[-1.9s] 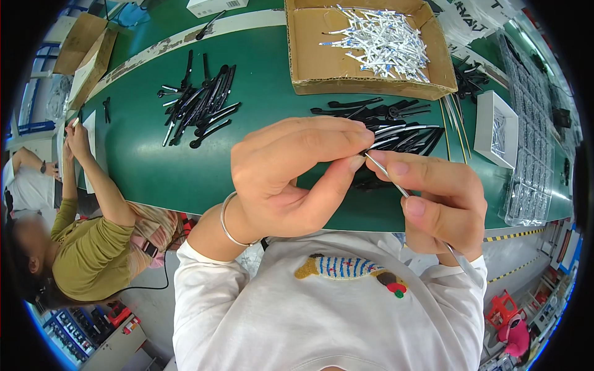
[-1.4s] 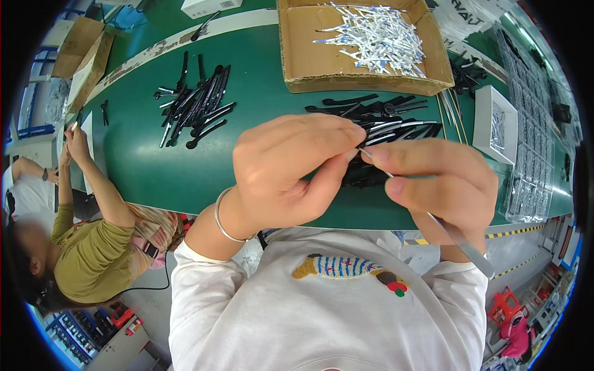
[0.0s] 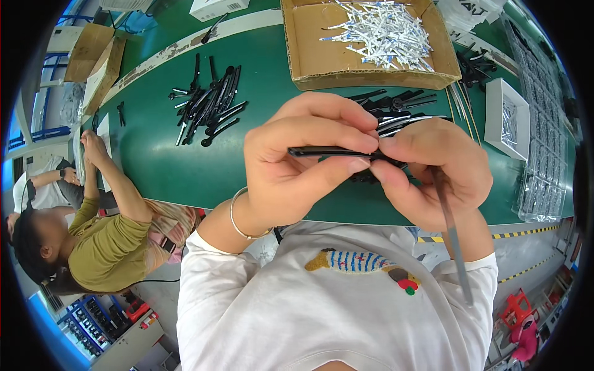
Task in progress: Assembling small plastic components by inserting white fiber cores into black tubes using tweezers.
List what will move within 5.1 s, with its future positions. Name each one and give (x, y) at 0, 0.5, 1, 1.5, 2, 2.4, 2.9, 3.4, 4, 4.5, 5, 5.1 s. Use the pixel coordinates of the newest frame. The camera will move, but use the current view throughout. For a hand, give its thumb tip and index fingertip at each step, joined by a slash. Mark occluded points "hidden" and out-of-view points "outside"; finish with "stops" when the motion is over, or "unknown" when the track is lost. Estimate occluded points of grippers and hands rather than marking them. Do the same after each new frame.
metal tweezers: (448, 218) (404, 143) (393, 148) (388, 155) (438, 119) (409, 106) (415, 108) (433, 107) (449, 141) (468, 101) (425, 98) (424, 100)
black plastic arm with round end: (343, 153) (318, 149) (326, 156) (346, 176) (347, 115) (362, 125) (370, 132) (383, 164) (381, 154) (410, 129) hidden hidden
black plastic arm with round end: (221, 131) (221, 131) (221, 131) (221, 131) (221, 131) (221, 131) (221, 131) (221, 131) (221, 131) (221, 131) (205, 145) (208, 153)
left hand: (355, 163)/(367, 136) (331, 145)/(334, 128) (338, 154)/(339, 135) (338, 152)/(360, 141) (351, 134)/(356, 115) (367, 144)/(363, 123) (372, 156)/(369, 138) (381, 186)/(372, 174) (359, 145)/(368, 130) (311, 150)/(297, 120) (215, 145)/(211, 137) (219, 150)/(216, 144)
right hand: (374, 166)/(390, 138) (416, 148)/(409, 129) (401, 154)/(405, 131) (401, 166)/(419, 156) (405, 128)/(400, 90) (373, 126)/(362, 108) (382, 137)/(374, 120) (399, 141)/(389, 134) (391, 170)/(385, 151) (424, 124)/(427, 112) (410, 103)/(416, 99) (409, 105)/(414, 100)

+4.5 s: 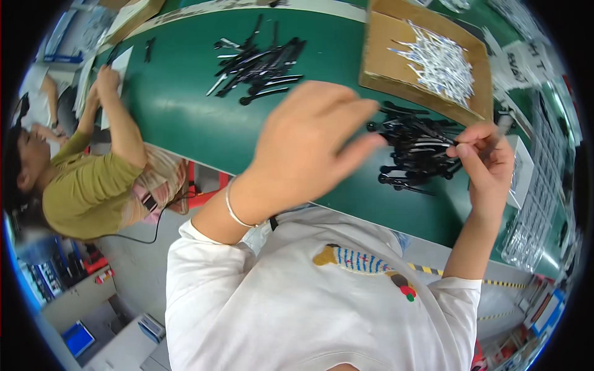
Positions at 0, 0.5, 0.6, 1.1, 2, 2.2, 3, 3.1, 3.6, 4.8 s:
metal tweezers: (497, 139) (460, 127) (459, 128) (486, 142) (513, 110) (517, 105) (524, 159) (531, 165) (517, 128) (469, 120)
black plastic arm with round end: (265, 94) (257, 97) (263, 105) (441, 121) (417, 117) (420, 126) (410, 135) (409, 133) (395, 103) (416, 120)
thin silver-white strip: hidden hidden hidden hidden hidden hidden hidden hidden (496, 125) (422, 120)
left hand: (362, 138)/(363, 106) (250, 107)/(248, 98) (255, 113)/(253, 105) (421, 119)/(439, 103) (412, 118)/(422, 109) (409, 126)/(420, 118) (396, 131)/(409, 123) (395, 130)/(408, 120) (394, 107)/(403, 92) (404, 126)/(414, 111)
right hand: (458, 147)/(463, 137) (447, 127)/(452, 125) (446, 128)/(450, 125) (446, 136)/(452, 121) (526, 98)/(519, 84) (505, 94)/(505, 84) (516, 170)/(518, 170) (519, 171)/(521, 172) (496, 130)/(493, 127) (434, 127)/(444, 120)

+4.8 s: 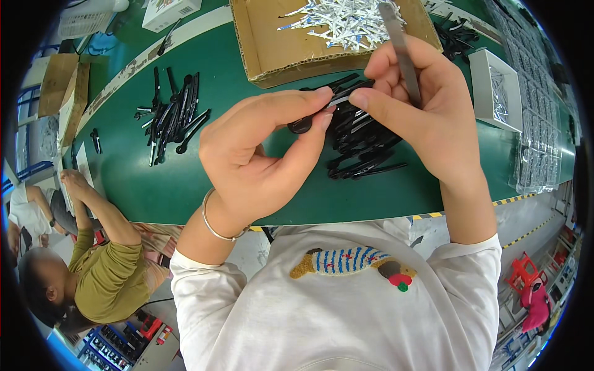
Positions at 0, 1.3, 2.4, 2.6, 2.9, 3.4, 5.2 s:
metal tweezers: (407, 67) (444, 122) (433, 80) (430, 78) (432, 89) (412, 147) (457, 144)
black plastic arm with round end: (329, 105) (321, 103) (324, 108) (326, 109) (325, 112) (315, 113) (318, 133)
thin silver-white strip: (342, 99) (346, 102) (346, 104) (348, 104) (343, 105) (338, 108) (348, 129)
left hand: (319, 120)/(318, 99) (300, 117)/(298, 92) (313, 123)/(306, 98) (317, 125)/(310, 103) (314, 129)/(308, 107) (312, 129)/(302, 103) (302, 147)/(295, 126)
right hand: (361, 100)/(371, 83) (386, 109)/(387, 89) (380, 107)/(384, 96) (377, 106)/(383, 94) (374, 112)/(378, 99) (376, 108)/(380, 99) (384, 141)/(380, 119)

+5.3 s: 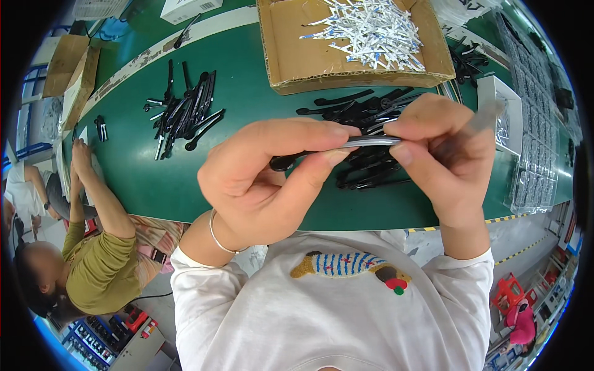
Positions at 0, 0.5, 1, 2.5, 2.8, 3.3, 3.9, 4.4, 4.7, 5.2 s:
metal tweezers: (459, 139) (451, 111) (450, 119) (453, 137) (452, 137) (455, 176) (431, 188) (434, 112) (431, 107) (428, 102)
black plastic arm with round end: (339, 145) (344, 140) (349, 148) (367, 152) (367, 148) (371, 150) (371, 149) (368, 143) (377, 135) (387, 125)
left hand: (324, 156)/(322, 135) (338, 157)/(338, 128) (348, 157)/(347, 146) (355, 169)/(358, 146) (357, 159)/(359, 145) (352, 159)/(362, 143) (350, 163)/(362, 147) (357, 159)/(359, 146) (369, 154)/(368, 148) (372, 147)/(368, 142)
right hand: (396, 159)/(397, 135) (399, 150)/(402, 130) (391, 156)/(384, 136) (388, 163)/(398, 143) (386, 159)/(394, 139) (388, 155)/(398, 147) (388, 148)/(393, 144) (380, 138)/(382, 122) (390, 136)/(391, 125) (393, 119)/(400, 107)

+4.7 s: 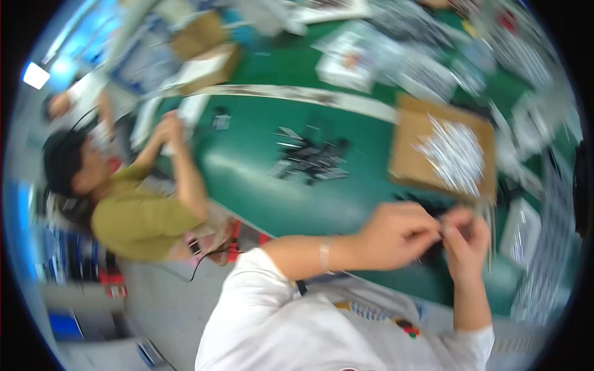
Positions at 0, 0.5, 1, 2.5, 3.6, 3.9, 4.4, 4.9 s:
thin silver-white strip: hidden hidden hidden (444, 220) (454, 221) (454, 221) (455, 221) (457, 216)
left hand: (434, 234)/(435, 231) (436, 232)/(434, 228) (430, 232)/(430, 232) (423, 226)/(429, 219) (430, 230)/(439, 224) stops

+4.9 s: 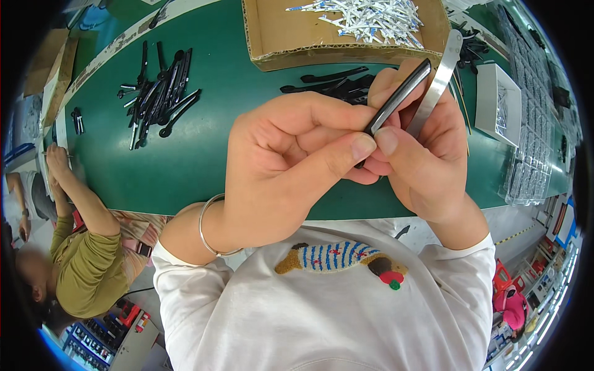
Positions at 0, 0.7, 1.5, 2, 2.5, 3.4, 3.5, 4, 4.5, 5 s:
metal tweezers: (431, 97) (431, 95) (432, 101) (444, 96) (445, 91) (459, 82) (461, 83) (441, 85) (425, 99) (410, 113)
black plastic arm with round end: (386, 109) (389, 116) (389, 121) (389, 117) (386, 113) (374, 112) (379, 122) (384, 115) (386, 118) (357, 117)
thin silver-white strip: (400, 96) (406, 103) (408, 108) (403, 106) (395, 100) (380, 102) hidden hidden hidden hidden
left hand: (356, 148)/(372, 117) (359, 149)/(363, 123) (360, 154)/(362, 132) (361, 151)/(361, 133) (361, 149)/(361, 132) (365, 133)/(367, 131) (371, 132)/(370, 142) (375, 133)/(375, 132) (376, 145)/(361, 145) (356, 131)/(349, 129)
right hand: (381, 144)/(390, 102) (380, 142)/(380, 106) (377, 150)/(378, 112) (392, 136)/(386, 117) (387, 113)/(397, 123) (402, 91)/(389, 91) (403, 100)/(400, 99) (394, 108)/(408, 99) (389, 129)/(407, 123) (366, 118)/(370, 121)

